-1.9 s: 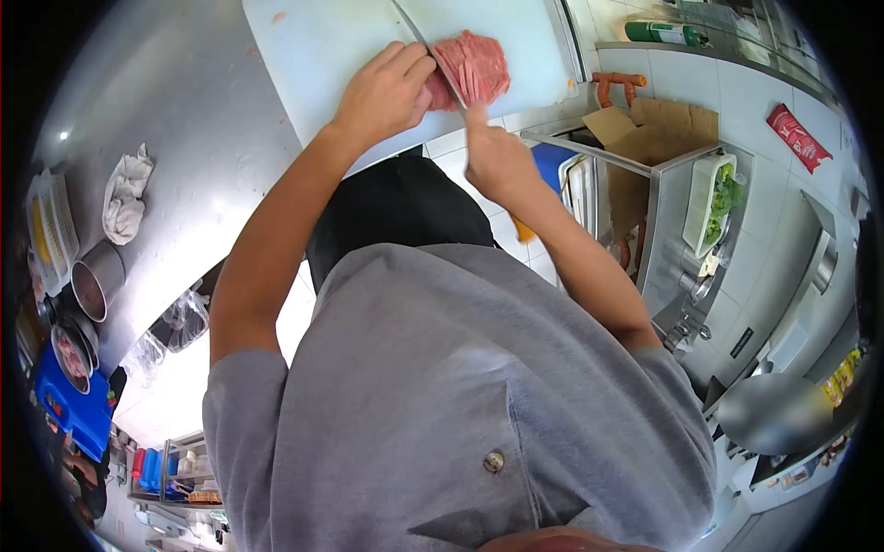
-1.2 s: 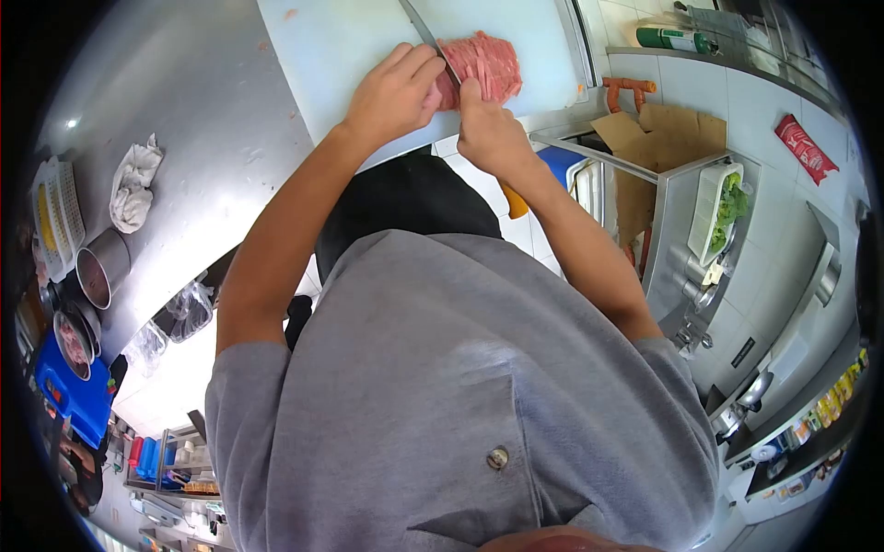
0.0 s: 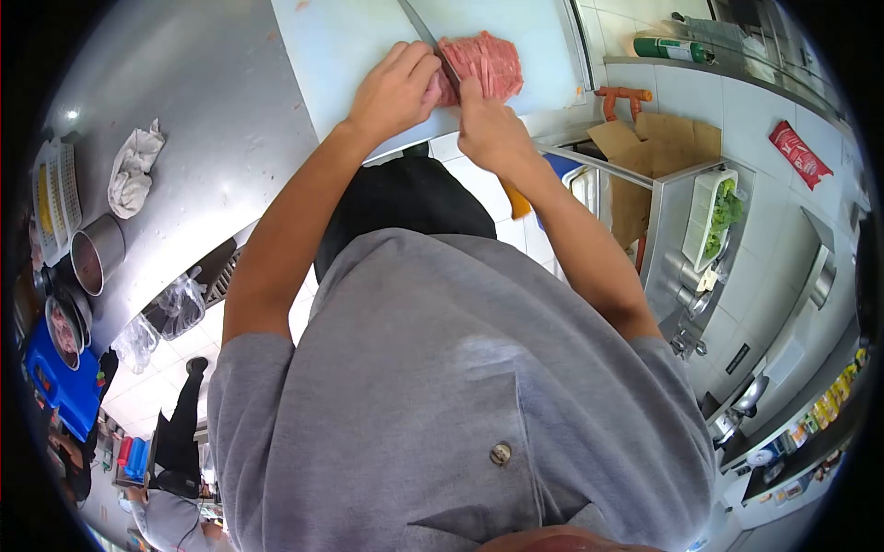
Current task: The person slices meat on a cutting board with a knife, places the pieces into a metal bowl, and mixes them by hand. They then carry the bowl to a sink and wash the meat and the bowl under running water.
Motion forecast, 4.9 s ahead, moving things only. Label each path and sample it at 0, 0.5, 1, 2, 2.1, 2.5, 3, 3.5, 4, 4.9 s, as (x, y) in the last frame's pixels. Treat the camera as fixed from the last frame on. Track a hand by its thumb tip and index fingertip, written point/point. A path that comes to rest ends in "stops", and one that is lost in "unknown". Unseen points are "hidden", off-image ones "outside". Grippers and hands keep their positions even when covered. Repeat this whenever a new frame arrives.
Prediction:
knife with orange-yellow handle: (456, 83) (453, 82) (446, 82) (442, 80) (444, 81) (460, 109) (458, 110) (448, 91) (440, 84) (506, 75)
left hand: (430, 76)/(437, 65) (425, 82)/(430, 69) (418, 85)/(427, 72) (418, 83)/(424, 72) (416, 84)/(422, 73) (416, 90)/(424, 78) (415, 90)/(420, 79) (413, 92)/(418, 82) (413, 90)/(416, 82) (462, 99)/(457, 83)
right hand: (469, 126)/(473, 98) (466, 126)/(471, 99) (459, 137)/(463, 107) (455, 128)/(458, 100) (457, 123)/(460, 96) (480, 165)/(482, 133) (482, 163)/(483, 133) (469, 134)/(469, 106) (451, 121)/(456, 97) (510, 101)/(519, 84)

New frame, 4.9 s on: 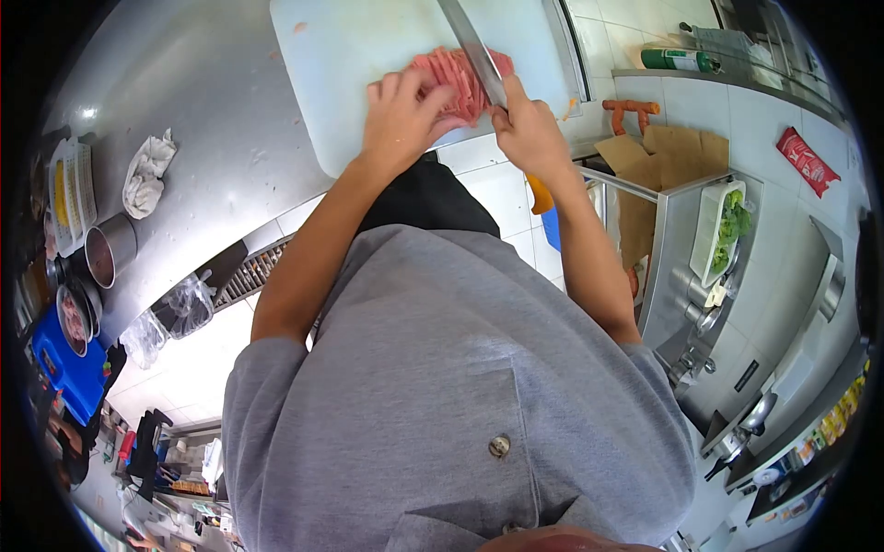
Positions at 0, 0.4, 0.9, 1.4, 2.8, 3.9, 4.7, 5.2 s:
knife with orange-yellow handle: (493, 88) (439, 116) (426, 102) (429, 105) (429, 116) (422, 110) (430, 132) (425, 126)
left hand: (451, 113)/(444, 98) (406, 114)/(409, 103) (402, 124)/(404, 108) (402, 110)/(402, 96) (397, 109)/(396, 100) (392, 114)/(392, 108) stops
right hand: (498, 113)/(506, 96) (465, 160)/(465, 136) (444, 142)/(443, 120) (451, 145)/(449, 125) (455, 150)/(455, 132) (450, 149)/(445, 125) (457, 165)/(457, 151) (454, 166)/(450, 142)

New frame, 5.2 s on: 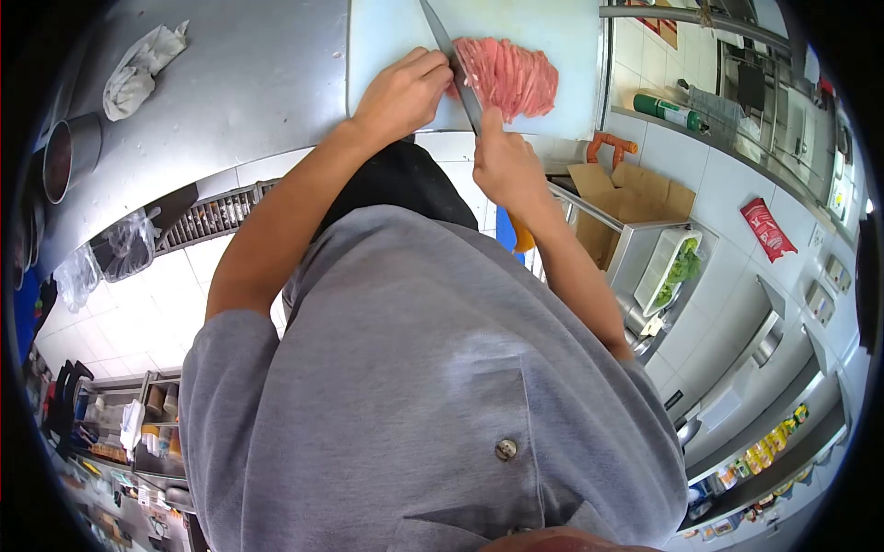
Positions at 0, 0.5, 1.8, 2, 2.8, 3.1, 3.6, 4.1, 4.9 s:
knife with orange-yellow handle: (471, 106) (459, 89) (489, 98) (489, 98) (516, 85) (556, 56) (534, 4) (549, 15) (549, 15)
pile of sliced raw meat: (504, 77) (504, 77) (521, 83) (518, 84) (522, 87) (513, 78) stops
small deep steel bowl: (70, 156) (70, 156) (70, 156) (70, 156) (70, 156) (70, 156) (63, 160) (161, 63) (450, 235)
dark red piece of raw meat: hidden hidden hidden hidden hidden hidden (69, 156) (152, 59) (438, 226)
left hand: (443, 83)/(445, 81) (443, 83)/(447, 77) (534, 94)/(558, 61) (543, 85)/(566, 60) (509, 88)/(529, 83) (495, 90)/(505, 72) (92, 155)/(73, 165) (179, 120)/(161, 115) (422, 268)/(422, 264)
right hand: (485, 153)/(491, 130) (469, 132)/(477, 109) (514, 138)/(533, 124) (524, 136)/(534, 125) (539, 136)/(560, 125) (572, 106)/(593, 97) (558, 39)/(571, 23) (315, 34)/outside (450, 208)/(440, 212)

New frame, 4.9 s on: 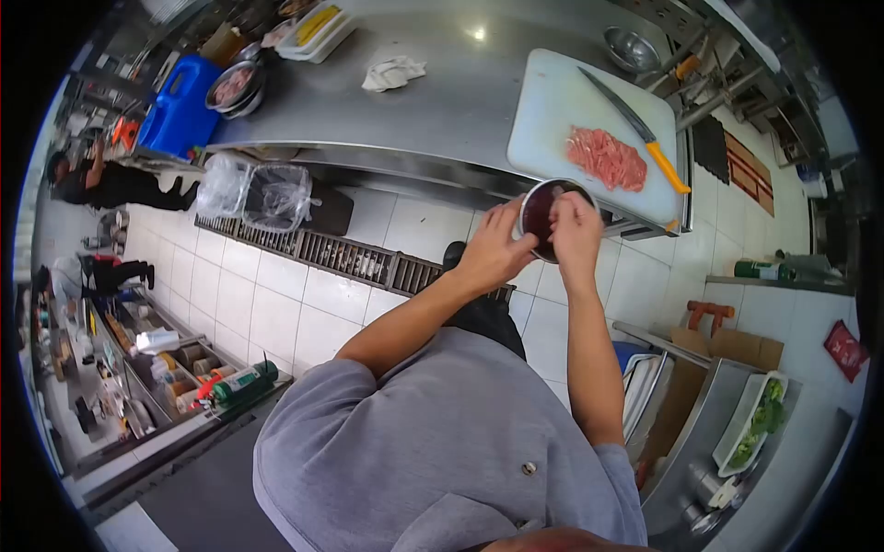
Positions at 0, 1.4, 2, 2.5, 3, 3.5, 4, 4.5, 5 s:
small deep steel bowl: (557, 219) (230, 218) (221, 220) (242, 310) (377, 470) (514, 545) (623, 549) outside outside
dark red piece of raw meat: (550, 215) hidden (223, 197) hidden hidden hidden hidden hidden hidden
left hand: (529, 255)/(531, 241) (240, 240)/(232, 235) (229, 233)/(224, 230) (256, 312)/(248, 318) (388, 459)/(390, 466) (512, 531)/(517, 538) (611, 544)/(619, 546) outside outside
right hand: (560, 202)/(553, 209) (241, 242)/(245, 240) (211, 205)/(221, 202) (231, 294)/(232, 299) (375, 450)/(378, 450) (508, 538)/(510, 539) outside outside (671, 549)/(671, 546)

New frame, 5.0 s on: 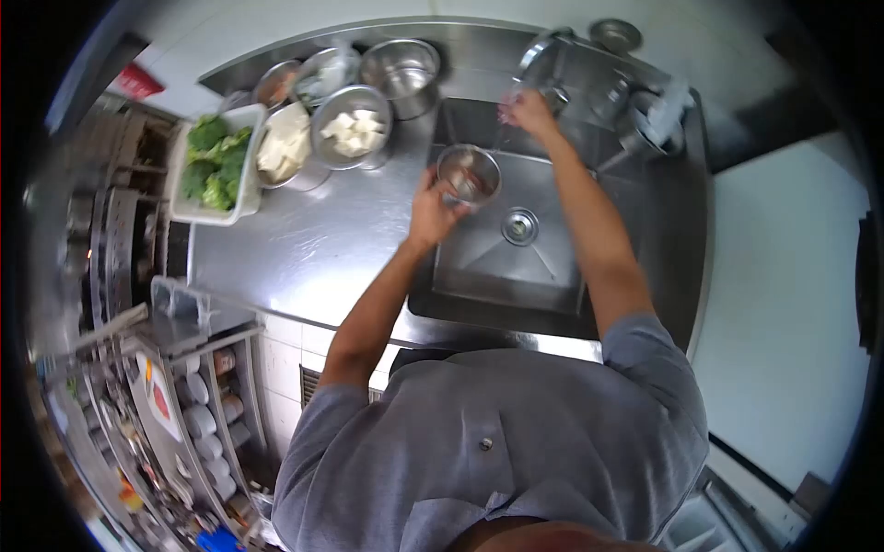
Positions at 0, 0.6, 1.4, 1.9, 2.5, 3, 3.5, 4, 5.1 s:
small deep steel bowl: (467, 177) (498, 147) (499, 157) (500, 165) (495, 165) (498, 157) (495, 173) (486, 169) (511, 140)
left hand: (469, 209)/(454, 193) (501, 169)/(483, 154) (502, 184)/(483, 167) (503, 195)/(487, 176) (488, 194)/(474, 176) (496, 185)/(481, 169) (497, 199)/(483, 184) (491, 199)/(477, 180) (514, 138)/(505, 118)
right hand: (502, 104)/(500, 104) (511, 131)/(505, 120) (503, 146)/(509, 143) (502, 154)/(510, 150) (502, 144)/(506, 143) (486, 165)/(478, 166) (485, 165)/(486, 164) (485, 168)/(485, 165) (533, 133)/(511, 138)

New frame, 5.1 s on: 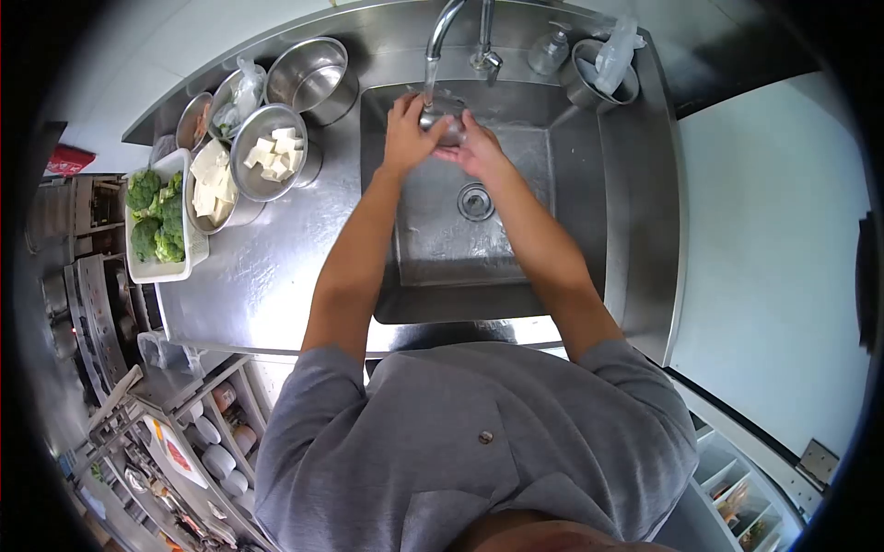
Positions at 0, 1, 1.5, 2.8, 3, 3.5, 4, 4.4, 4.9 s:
small deep steel bowl: (443, 120) (423, 131) (421, 123) (412, 121) (412, 119) (418, 110) (419, 104) (411, 105) (422, 113)
left hand: (445, 119)/(432, 98) (382, 112)/(407, 110) (394, 116)/(390, 112) (393, 124)/(375, 108) (387, 123)/(373, 112) (385, 117)/(370, 105) (387, 109)/(374, 97) (374, 114)/(367, 106) (377, 115)/(410, 114)
right hand: (466, 107)/(444, 118) (451, 136)/(446, 128) (427, 162)/(421, 144) (417, 120)/(419, 119) (425, 108)/(419, 114) (434, 93)/(428, 98) (439, 107)/(436, 88) (443, 93)/(439, 92) (447, 101)/(438, 92)

